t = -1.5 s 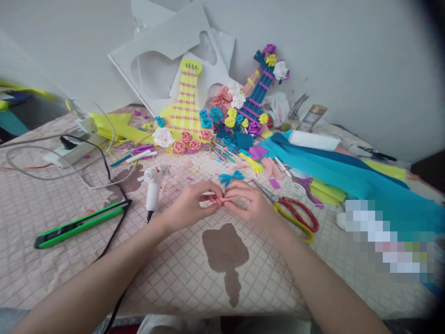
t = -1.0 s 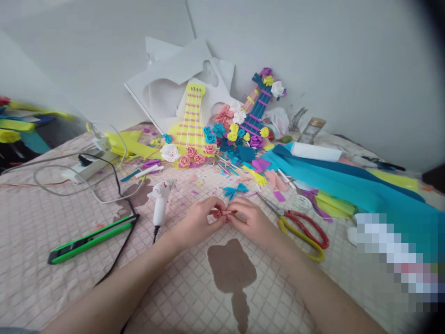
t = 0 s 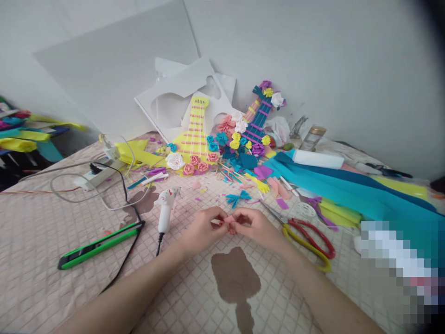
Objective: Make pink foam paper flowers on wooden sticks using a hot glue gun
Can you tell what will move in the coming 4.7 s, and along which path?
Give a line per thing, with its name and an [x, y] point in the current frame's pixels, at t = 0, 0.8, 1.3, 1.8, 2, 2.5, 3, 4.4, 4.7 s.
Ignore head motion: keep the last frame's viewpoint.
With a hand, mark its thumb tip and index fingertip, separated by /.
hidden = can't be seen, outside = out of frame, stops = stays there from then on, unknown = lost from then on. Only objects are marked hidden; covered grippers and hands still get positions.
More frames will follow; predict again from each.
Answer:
left hand: [228, 225]/[229, 227] [229, 224]/[231, 230] [232, 224]/[231, 227] [233, 225]/[233, 229] [233, 225]/[232, 227] [230, 217]/[235, 221] [227, 213]/[229, 227] [229, 221]/[232, 217] [229, 223]/[233, 218]
right hand: [230, 223]/[232, 229] [230, 225]/[231, 230] [245, 225]/[248, 231] [242, 215]/[242, 218] [237, 222]/[238, 228] [239, 217]/[239, 224] [238, 219]/[240, 227] [232, 221]/[231, 225] [232, 219]/[232, 224]

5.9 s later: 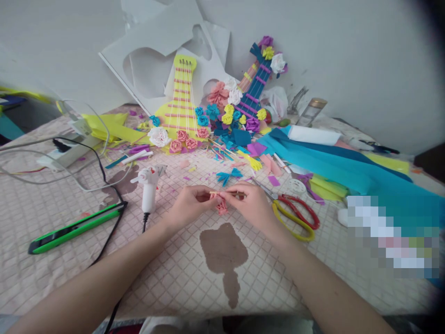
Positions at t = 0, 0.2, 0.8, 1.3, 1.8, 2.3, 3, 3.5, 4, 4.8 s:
pink foam paper flower: [221, 204] [220, 204] [220, 204] [221, 202] [219, 206] [217, 204] [223, 192] [225, 189] [221, 199] [219, 206]
white hot glue gun: [149, 186] [149, 186] [149, 186] [149, 186] [149, 186] [149, 186] [146, 184] [152, 185] [165, 203] [194, 243]
left hand: [222, 199]/[223, 201] [222, 196]/[223, 202] [220, 200]/[220, 205] [221, 198]/[221, 198] [219, 196]/[221, 199] [214, 193]/[216, 190] [163, 199]/[147, 186] [164, 199]/[160, 200] unknown
right hand: [223, 194]/[223, 197] [223, 195]/[223, 196] [221, 200]/[220, 199] [224, 195]/[222, 197] [224, 195]/[222, 202] [224, 196]/[221, 200] [233, 187]/[230, 191] [234, 185]/[232, 189] [229, 191]/[228, 198] [226, 198]/[225, 203]

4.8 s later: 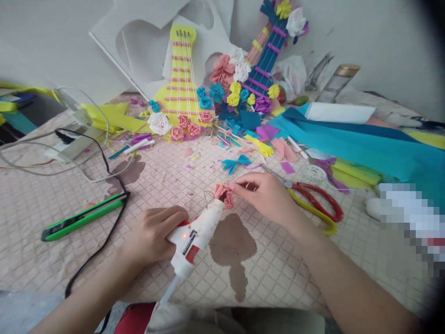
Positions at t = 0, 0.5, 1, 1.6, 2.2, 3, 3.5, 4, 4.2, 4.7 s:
white hot glue gun: [196, 236] [198, 233] [197, 233] [197, 233] [197, 232] [183, 222] [149, 163] stops
left hand: [183, 223]/[189, 226] [188, 221]/[188, 226] [188, 221]/[188, 228] [187, 221]/[187, 228] [187, 220]/[188, 227] [180, 217]/[184, 216] [163, 170]/[152, 182] [149, 171]/[147, 178] [164, 181]/[169, 175] [233, 199]/[231, 203]

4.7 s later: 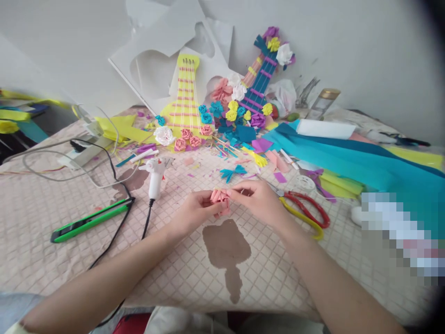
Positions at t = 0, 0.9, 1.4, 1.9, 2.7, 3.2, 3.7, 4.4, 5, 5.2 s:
left hand: [229, 205]/[228, 209] [224, 206]/[223, 209] [223, 206]/[222, 202] [222, 206]/[221, 189] [220, 210]/[220, 202] [220, 209]/[219, 201] [217, 207]/[217, 198] [218, 210]/[224, 206] stops
right hand: [229, 193]/[226, 196] [226, 198]/[223, 199] [226, 195]/[223, 197] [226, 197]/[223, 199] [225, 199]/[224, 202] [224, 201]/[227, 197] [224, 199]/[224, 197] [226, 202]/[223, 205] [229, 206]/[227, 210] [228, 202]/[226, 208]

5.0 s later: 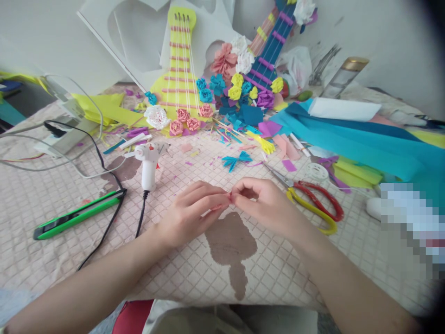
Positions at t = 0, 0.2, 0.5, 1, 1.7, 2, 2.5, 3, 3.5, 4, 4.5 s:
pink foam paper flower: [222, 203] [221, 201] [218, 200] [217, 199] [214, 194] [209, 188] [209, 184] [208, 187] [206, 186] [206, 183] [209, 189]
thin wooden stick: hidden hidden hidden hidden [230, 192] [230, 186] [240, 169] [233, 181] stops
left hand: [224, 208]/[232, 203] [223, 206]/[232, 202] [221, 204]/[228, 201] [223, 205]/[228, 199] [223, 201]/[221, 188] [220, 195]/[218, 181] [219, 191]/[212, 172] [218, 195]/[207, 170] [217, 194]/[207, 172] [215, 192]/[210, 177] [218, 196]/[216, 184]
right hand: [233, 199]/[232, 204] [233, 195]/[230, 202] [229, 195]/[228, 200] [230, 197]/[231, 203] [229, 196]/[233, 197] [241, 193]/[244, 194] [246, 176]/[243, 183] [240, 183]/[232, 184] [237, 186]/[231, 185] [244, 184]/[236, 186] [241, 187]/[234, 186]

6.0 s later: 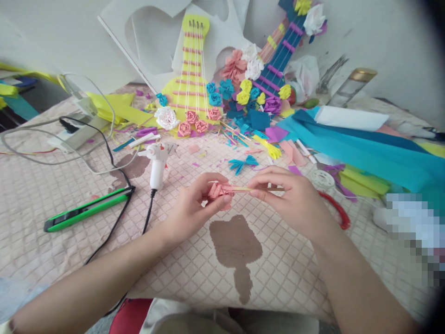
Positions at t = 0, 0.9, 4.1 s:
thin wooden stick: [245, 189] [243, 190] [249, 198]
right hand: [251, 190]/[247, 190] [252, 190]/[247, 194] outside

